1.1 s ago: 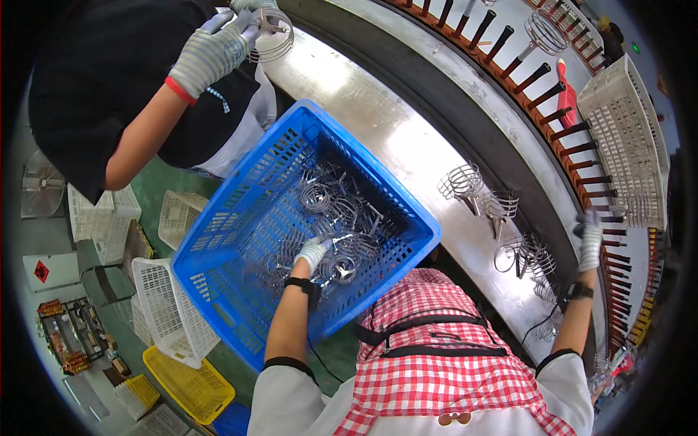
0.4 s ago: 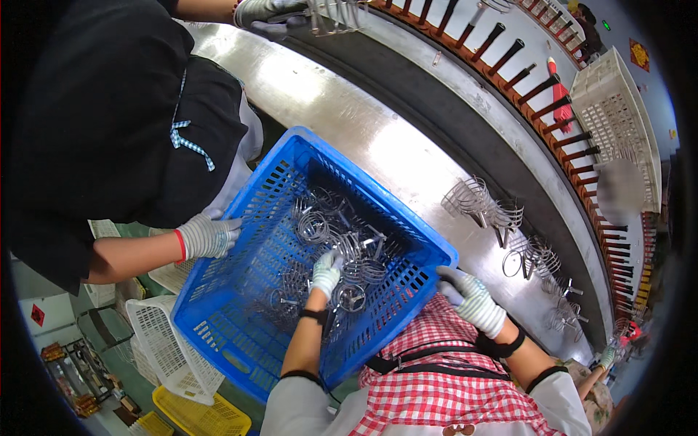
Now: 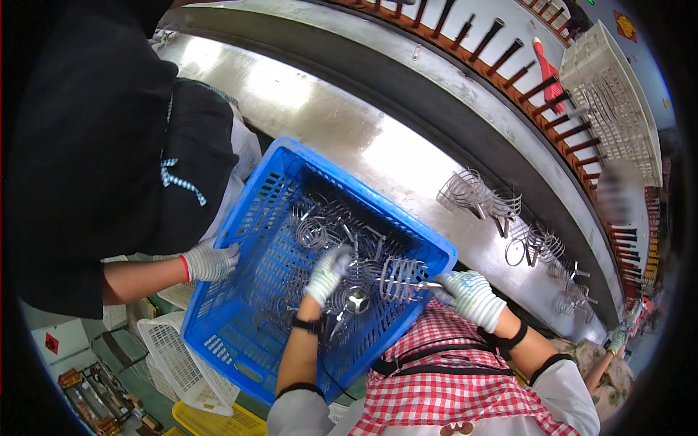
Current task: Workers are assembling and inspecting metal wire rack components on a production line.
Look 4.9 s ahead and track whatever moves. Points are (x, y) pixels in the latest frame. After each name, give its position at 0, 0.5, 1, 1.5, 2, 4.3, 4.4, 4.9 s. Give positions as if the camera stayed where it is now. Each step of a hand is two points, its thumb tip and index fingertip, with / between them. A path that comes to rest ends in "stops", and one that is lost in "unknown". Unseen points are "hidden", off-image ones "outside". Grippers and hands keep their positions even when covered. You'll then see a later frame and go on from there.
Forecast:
coiled wire holder with stem: (401, 279) (624, 228) (650, 216) (656, 205) stops
coiled wire holder with stem: hidden hidden (322, 243) (456, 233) (649, 252) (525, 48) stops
coiled wire holder with stem: hidden hidden hidden hidden hidden (627, 235) (626, 233) (626, 191)
coiled wire holder with stem: hidden hidden hidden hidden hidden (396, 266) (368, 295) hidden
left hand: (344, 260)/(345, 253) (292, 255)/(292, 253) (358, 269)/(355, 262) (511, 290)/(505, 281) (567, 285)/(563, 263) (368, 257)/(367, 256) (325, 242)/(326, 242) unknown
right hand: (437, 293)/(440, 286) (530, 271)/(511, 265) (624, 194)/(621, 191) (573, 248)/(566, 229) (624, 238)/(626, 232) (611, 200)/(611, 193) (616, 213)/(616, 207) (615, 196)/(612, 194)

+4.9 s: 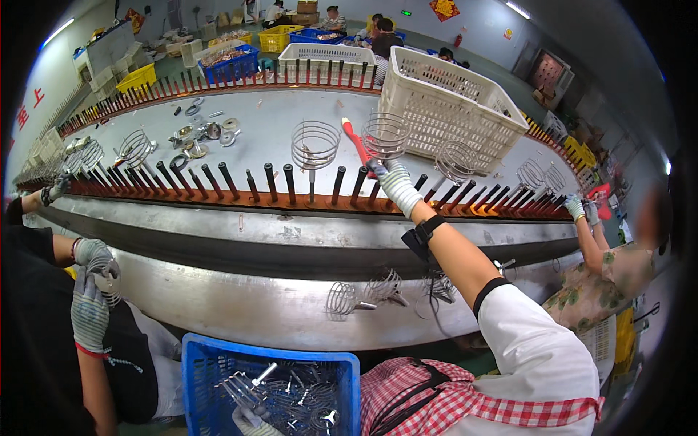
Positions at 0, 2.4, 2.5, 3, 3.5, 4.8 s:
coiled wire holder with stem: (386, 136) (472, 165) hidden hidden hidden hidden
coiled wire holder with stem: hidden (579, 191) (560, 180) (549, 182) (524, 183) (524, 183)
coiled wire holder with stem: hidden hidden hidden (414, 408) (396, 393) (533, 298)
right hand: (389, 156)/(390, 158) (549, 195)/(545, 193) (534, 195)/(531, 193) (522, 202)/(519, 195) (525, 311)/(517, 303) (550, 287)/(541, 286)

